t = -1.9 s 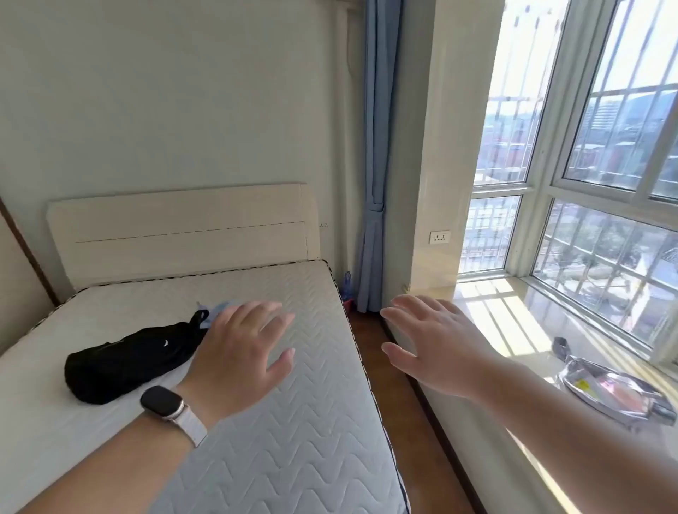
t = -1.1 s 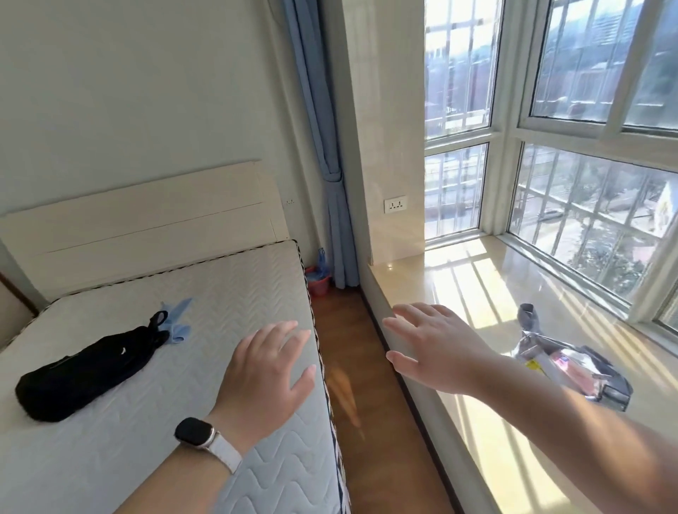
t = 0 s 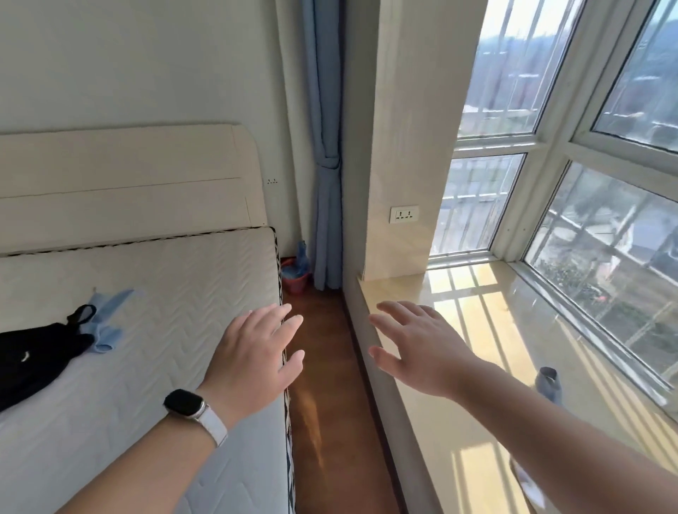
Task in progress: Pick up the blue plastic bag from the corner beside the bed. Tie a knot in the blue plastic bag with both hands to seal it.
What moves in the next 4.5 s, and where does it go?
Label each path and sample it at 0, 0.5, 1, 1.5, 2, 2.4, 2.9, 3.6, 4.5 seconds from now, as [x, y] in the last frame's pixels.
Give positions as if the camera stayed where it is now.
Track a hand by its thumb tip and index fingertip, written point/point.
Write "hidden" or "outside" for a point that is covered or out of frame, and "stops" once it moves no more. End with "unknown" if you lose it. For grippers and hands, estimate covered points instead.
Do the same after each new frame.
blue plastic bag: [297, 266] [297, 266] [297, 266] [297, 266] [297, 266] [297, 266] [297, 266] [297, 266] [298, 250]
left hand: [297, 354]/[293, 326] [275, 266]/[273, 253] [295, 220]/[293, 213] [294, 193]/[290, 186] [280, 178]/[278, 174] [271, 177]/[270, 174] [283, 191]/[282, 189] [300, 246]/[297, 248] [296, 240]/[296, 243]
right hand: [370, 344]/[368, 315] [325, 255]/[326, 240] [332, 207]/[331, 203] [323, 188]/[323, 187] [302, 176]/[303, 174] [293, 165]/[295, 167] [297, 184]/[300, 188] [304, 241]/[306, 240] [303, 238]/[305, 239]

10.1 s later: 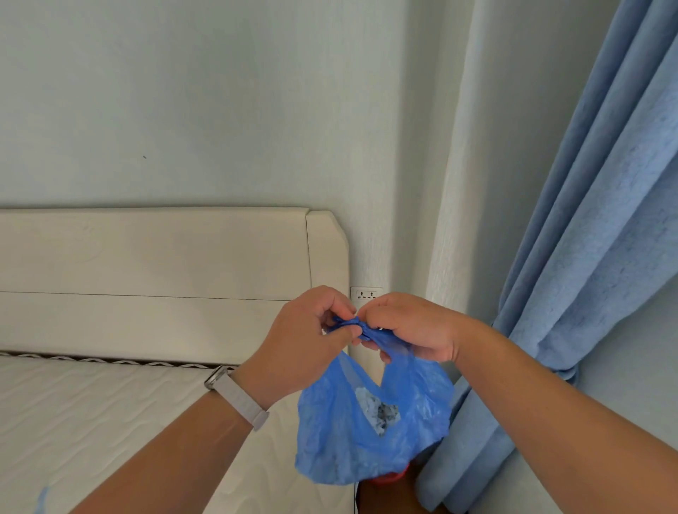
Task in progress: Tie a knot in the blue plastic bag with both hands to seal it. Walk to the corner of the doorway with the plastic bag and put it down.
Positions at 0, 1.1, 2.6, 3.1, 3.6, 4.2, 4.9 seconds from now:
blue plastic bag: [366, 419] [363, 454] [359, 418] [342, 492] [354, 513] [350, 507] [255, 455]
left hand: [355, 329]/[351, 323] [357, 337]/[346, 336] [255, 366]/[262, 372] [321, 343]/[324, 360] [339, 367]/[349, 363] [342, 344]/[355, 353] [203, 328]/[217, 330]
right hand: [362, 328]/[357, 346] [362, 344]/[361, 349] [472, 334]/[463, 345] [366, 358]/[362, 365] [345, 357]/[346, 362] [354, 447]/[347, 395] [236, 415]/[222, 379]

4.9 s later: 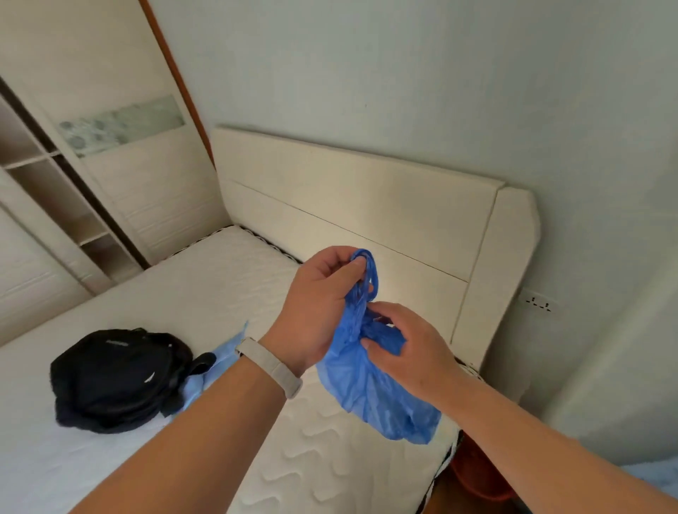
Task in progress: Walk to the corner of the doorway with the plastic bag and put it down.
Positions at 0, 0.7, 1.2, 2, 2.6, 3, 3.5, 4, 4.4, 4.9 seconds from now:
blue plastic bag: [366, 376] outside hidden hidden hidden hidden hidden hidden hidden hidden
left hand: [363, 260]/[373, 266] outside/[12, 443] unknown
right hand: [363, 340]/[363, 307] [91, 501]/[82, 461] outside unknown

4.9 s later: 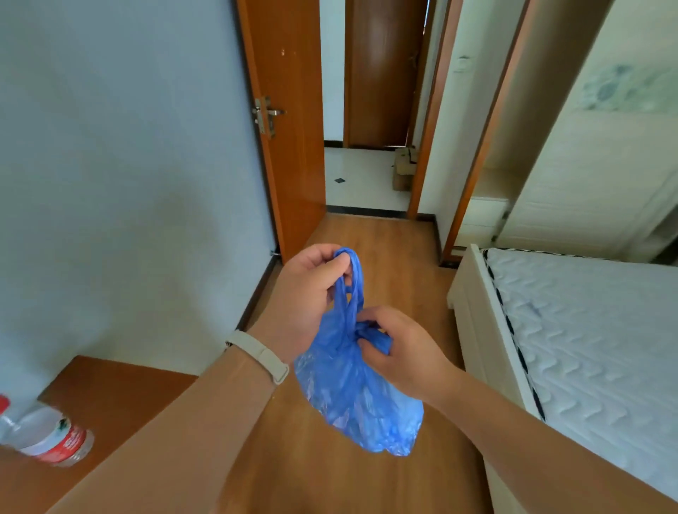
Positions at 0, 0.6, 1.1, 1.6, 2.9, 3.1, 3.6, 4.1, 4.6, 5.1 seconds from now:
blue plastic bag: [355, 384] [337, 251] [356, 189] [357, 161] [353, 114] [363, 106] [372, 104] [377, 91] [379, 95] [401, 94]
left hand: [347, 258]/[355, 266] [335, 170]/[341, 171] [359, 126]/[363, 128] [358, 108]/[361, 109] [357, 80]/[358, 80] [366, 73]/[368, 74] [379, 72]/[381, 72] [385, 65]/[386, 64] [392, 69]/[393, 69] [414, 73]/[415, 72]
right hand: [360, 341]/[353, 320] [352, 229]/[348, 215] [366, 174]/[363, 165] [364, 148]/[361, 141] [361, 107]/[360, 102] [369, 99]/[368, 95] [379, 97]/[378, 93] [387, 89]/[387, 84] [391, 92]/[392, 89] [410, 94]/[411, 91]

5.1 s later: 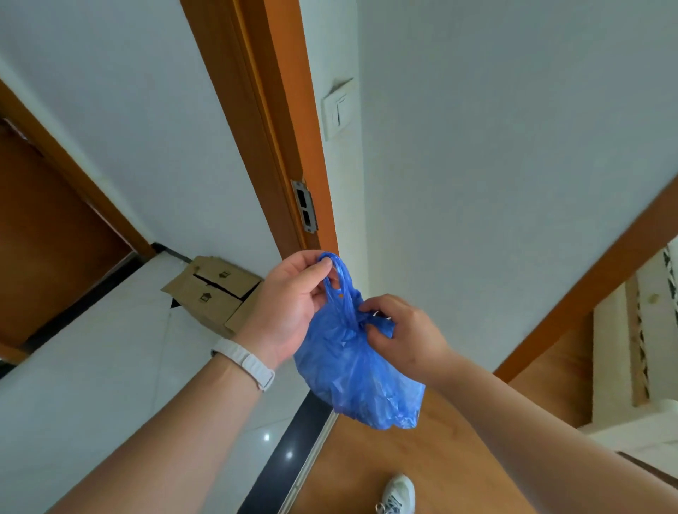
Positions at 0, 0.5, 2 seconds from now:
blue plastic bag: [355, 366] [394, 295] [408, 351]
left hand: [330, 261]/[337, 262] [384, 208]/[389, 208] [409, 337]/[410, 337]
right hand: [370, 329]/[357, 313] [411, 279]/[401, 262] [422, 360]/[430, 358]

